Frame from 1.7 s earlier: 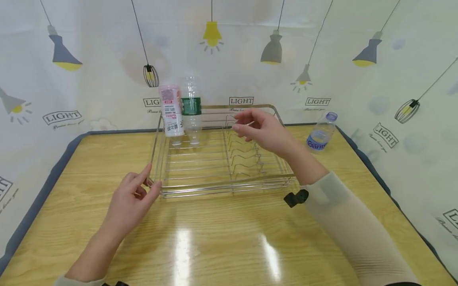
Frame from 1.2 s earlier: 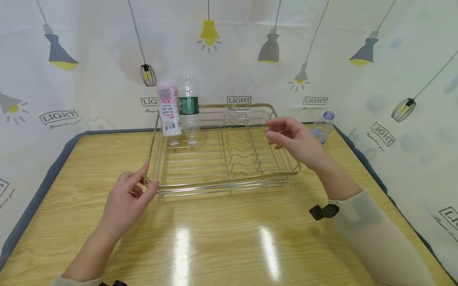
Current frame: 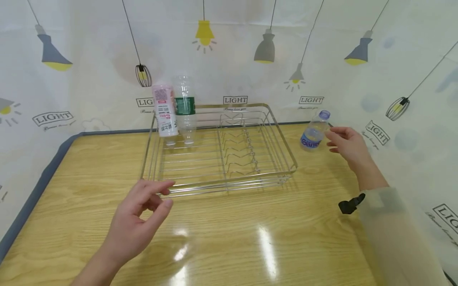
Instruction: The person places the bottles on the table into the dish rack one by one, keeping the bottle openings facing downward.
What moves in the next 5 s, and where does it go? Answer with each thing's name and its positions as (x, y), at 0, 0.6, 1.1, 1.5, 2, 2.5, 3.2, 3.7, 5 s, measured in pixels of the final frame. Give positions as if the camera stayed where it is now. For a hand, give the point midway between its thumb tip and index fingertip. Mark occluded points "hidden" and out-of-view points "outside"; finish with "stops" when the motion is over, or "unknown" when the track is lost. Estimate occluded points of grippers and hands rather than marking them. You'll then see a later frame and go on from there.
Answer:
small clear bottle with blue label: (315, 131) (315, 131) (315, 128) (311, 114) (280, 128) (229, 177) (211, 180) (212, 180) (222, 166)
left hand: (177, 191) (203, 205) (199, 205) (199, 204) (197, 199) (214, 179) (208, 177) (203, 178) (211, 181)
right hand: (323, 130) (313, 132) (312, 129) (306, 120) (280, 133) (233, 177) (231, 181) (235, 177) (235, 165)

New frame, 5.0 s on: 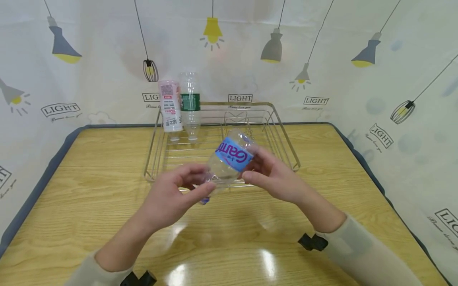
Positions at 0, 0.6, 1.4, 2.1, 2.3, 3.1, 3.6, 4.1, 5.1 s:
small clear bottle with blue label: (228, 163) (228, 164) (227, 164) (235, 153) (240, 150) (238, 118) (231, 88) (222, 87) (213, 106)
left hand: (215, 178) (223, 184) (222, 184) (189, 166) (164, 159) (159, 166) stops
right hand: (239, 162) (233, 159) (232, 161) (240, 152) (244, 150) (244, 117) (235, 88) (227, 87) (217, 106)

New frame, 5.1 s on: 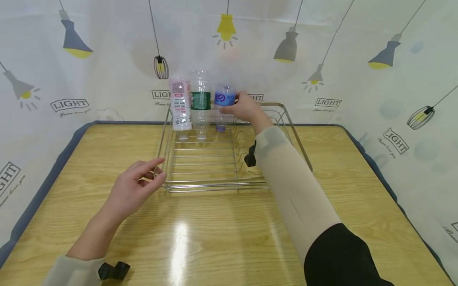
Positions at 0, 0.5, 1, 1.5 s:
small clear bottle with blue label: (224, 106) (223, 114) stops

